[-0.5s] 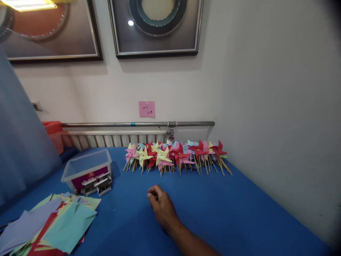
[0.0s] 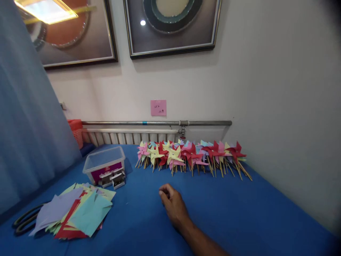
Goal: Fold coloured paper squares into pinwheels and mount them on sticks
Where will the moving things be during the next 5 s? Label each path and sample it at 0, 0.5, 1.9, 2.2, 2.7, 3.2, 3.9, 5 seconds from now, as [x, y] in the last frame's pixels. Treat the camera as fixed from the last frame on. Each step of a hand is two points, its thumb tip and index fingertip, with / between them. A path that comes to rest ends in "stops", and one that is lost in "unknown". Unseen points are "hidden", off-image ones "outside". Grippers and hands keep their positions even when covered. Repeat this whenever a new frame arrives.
light blue paper square: [92, 213] [92, 213] [92, 213] [87, 213] [77, 209] [81, 204] [76, 211] [158, 185]
right hand: [159, 191]/[157, 193] [158, 189]/[157, 191] [158, 188]/[158, 190] [158, 189]/[158, 190] [158, 188]/[157, 190] [158, 189]/[157, 191] [158, 189]/[157, 191] [162, 182]/[159, 181]

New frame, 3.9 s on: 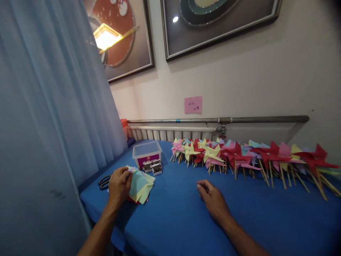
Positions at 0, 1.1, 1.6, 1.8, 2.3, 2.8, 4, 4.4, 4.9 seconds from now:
light blue paper square: [136, 183] [198, 178] [197, 181] [197, 181] [199, 184] [202, 184] stops
left hand: [131, 173]/[132, 174] [192, 173]/[188, 176] [194, 176]/[189, 177] [194, 176]/[188, 177] [190, 178]/[191, 179] [192, 183]/[199, 184] [189, 179]/[194, 182] [190, 180]/[194, 185] [194, 183]/[196, 184]
right hand: [197, 184]/[195, 186] [202, 178]/[198, 177] [201, 178]/[198, 177] [201, 179]/[197, 177] [200, 178]/[197, 179] [202, 179]/[198, 180] [199, 180]/[199, 180] [201, 179]/[201, 182] [201, 182]/[202, 180]

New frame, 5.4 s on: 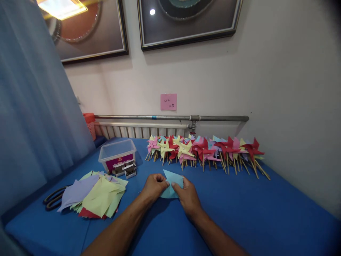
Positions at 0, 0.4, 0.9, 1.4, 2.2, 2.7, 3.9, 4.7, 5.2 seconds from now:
right hand: [172, 181]/[171, 179] [171, 181]/[171, 177] [170, 181]/[171, 178] [179, 172]/[175, 178] [176, 174]/[172, 176] [170, 178]/[170, 179] [168, 183]/[176, 170] [170, 180]/[173, 176] [171, 179]/[173, 176]

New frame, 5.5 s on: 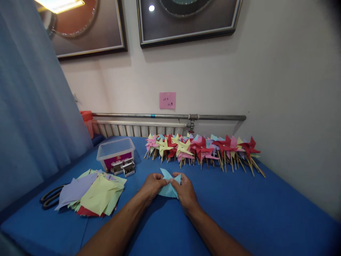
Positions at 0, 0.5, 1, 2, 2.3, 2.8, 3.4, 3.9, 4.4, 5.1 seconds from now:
light blue paper square: [169, 185] [166, 181] [163, 178] [166, 182] [167, 180] [169, 181] [169, 181] [169, 182] [167, 181] [162, 174]
left hand: [171, 181]/[163, 183] [166, 178]/[161, 179] [163, 174]/[158, 176] [166, 178]/[162, 179] [168, 179]/[164, 180] [169, 178]/[163, 180] [170, 178]/[164, 181] [170, 180]/[164, 179] [167, 180]/[162, 180] [164, 175]/[159, 176]
right hand: [170, 178]/[172, 174] [173, 174]/[170, 174] [169, 181]/[170, 165] [169, 178]/[169, 177] [169, 177]/[171, 166] [170, 177]/[172, 169] [171, 177]/[173, 169] [170, 177]/[171, 170] [170, 176]/[172, 166] [166, 181]/[164, 182]

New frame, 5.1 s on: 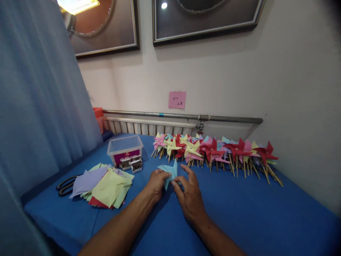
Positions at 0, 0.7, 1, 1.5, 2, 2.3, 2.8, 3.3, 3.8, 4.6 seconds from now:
light blue paper square: [170, 174] [173, 176] [173, 175] [177, 180] stops
left hand: [173, 175]/[167, 175] [174, 177]/[169, 176] [175, 177]/[170, 177] [178, 179]/[173, 181] [179, 182]/[173, 183] [179, 180]/[173, 183] [179, 180]/[174, 183] [179, 180]/[174, 182] [178, 180]/[174, 182] [136, 163]/[136, 166]
right hand: [174, 181]/[172, 181] [177, 179]/[177, 185] [176, 179]/[177, 184] [177, 175]/[177, 176] [177, 176]/[175, 174] [178, 176]/[176, 174] [178, 176]/[176, 174] [178, 176]/[176, 175] [177, 178]/[175, 177] [178, 177]/[177, 178]

